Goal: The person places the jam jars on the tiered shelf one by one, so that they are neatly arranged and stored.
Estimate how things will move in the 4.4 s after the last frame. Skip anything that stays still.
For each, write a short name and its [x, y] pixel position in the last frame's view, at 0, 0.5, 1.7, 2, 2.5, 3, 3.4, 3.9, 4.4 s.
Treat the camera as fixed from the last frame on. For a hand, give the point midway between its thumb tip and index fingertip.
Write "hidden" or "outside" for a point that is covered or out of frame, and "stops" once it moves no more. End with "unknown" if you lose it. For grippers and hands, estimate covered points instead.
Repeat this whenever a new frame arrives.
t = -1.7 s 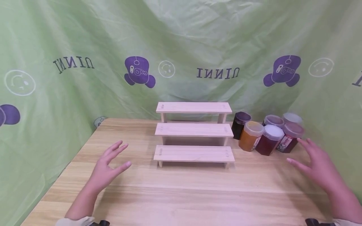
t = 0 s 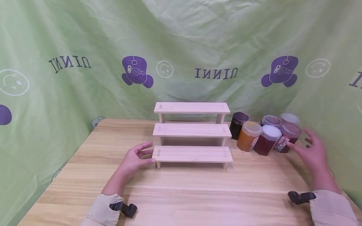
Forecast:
red jam jar with pinkish lid: [287, 137] [287, 137] [289, 138] [290, 139] [294, 138] [294, 134] [295, 132] [298, 129] [300, 125]
right hand: [299, 135] [294, 135] [294, 138] [296, 138] [301, 136] [303, 132] [304, 131] [308, 127] [308, 123]

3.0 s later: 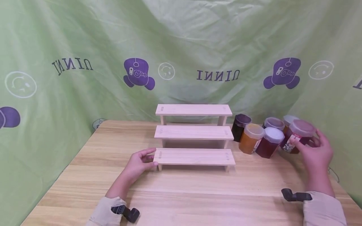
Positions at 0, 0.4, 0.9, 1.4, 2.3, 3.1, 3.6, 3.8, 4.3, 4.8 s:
red jam jar with pinkish lid: [298, 136] [299, 134] [302, 131] [304, 128] [294, 124] [278, 124] [262, 126] [256, 127] [242, 126] [229, 122]
right hand: [306, 135] [308, 133] [312, 129] [312, 126] [302, 123] [284, 123] [269, 124] [262, 124] [248, 123] [235, 118]

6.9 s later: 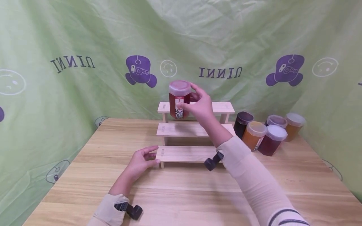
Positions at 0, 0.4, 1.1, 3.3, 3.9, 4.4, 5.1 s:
red jam jar with pinkish lid: [180, 99] [176, 98] [173, 95] stops
right hand: [183, 92] [178, 91] [175, 88] [188, 106] [197, 112] [207, 117] [222, 126]

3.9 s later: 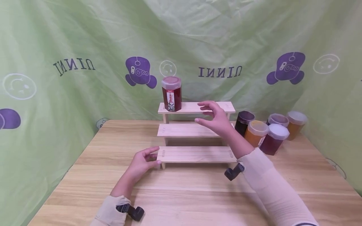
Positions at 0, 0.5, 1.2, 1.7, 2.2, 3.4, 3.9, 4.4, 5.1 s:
right hand: [197, 111] [208, 117] [222, 126] [230, 131] [238, 135] [270, 138] [282, 136] [287, 136] [282, 135]

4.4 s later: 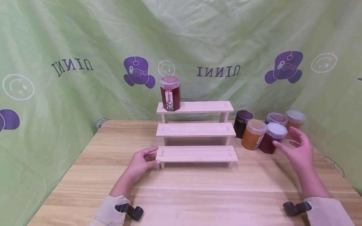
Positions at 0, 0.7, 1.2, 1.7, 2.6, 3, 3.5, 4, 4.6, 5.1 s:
red jam jar with white lid: [273, 138] [273, 138] [273, 139] [275, 140] [278, 140] [279, 139] [277, 137] [272, 136] [264, 133] [258, 131]
right hand: [286, 135] [281, 134] [280, 134] [282, 136] [288, 135] [288, 134] [286, 133] [281, 132] [274, 128] [267, 126]

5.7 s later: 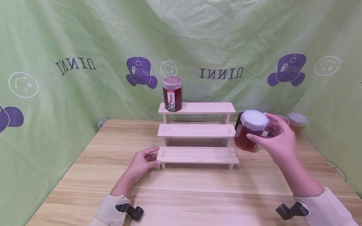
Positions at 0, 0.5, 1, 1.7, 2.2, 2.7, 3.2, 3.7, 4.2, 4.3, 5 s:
red jam jar with white lid: [251, 131] [244, 126] [240, 119] [233, 107] [228, 101] [226, 98] [223, 95] stops
right hand: [258, 124] [251, 119] [246, 112] [239, 98] [233, 93] [231, 90] [228, 86] [227, 85] [227, 89] [228, 90] [230, 100]

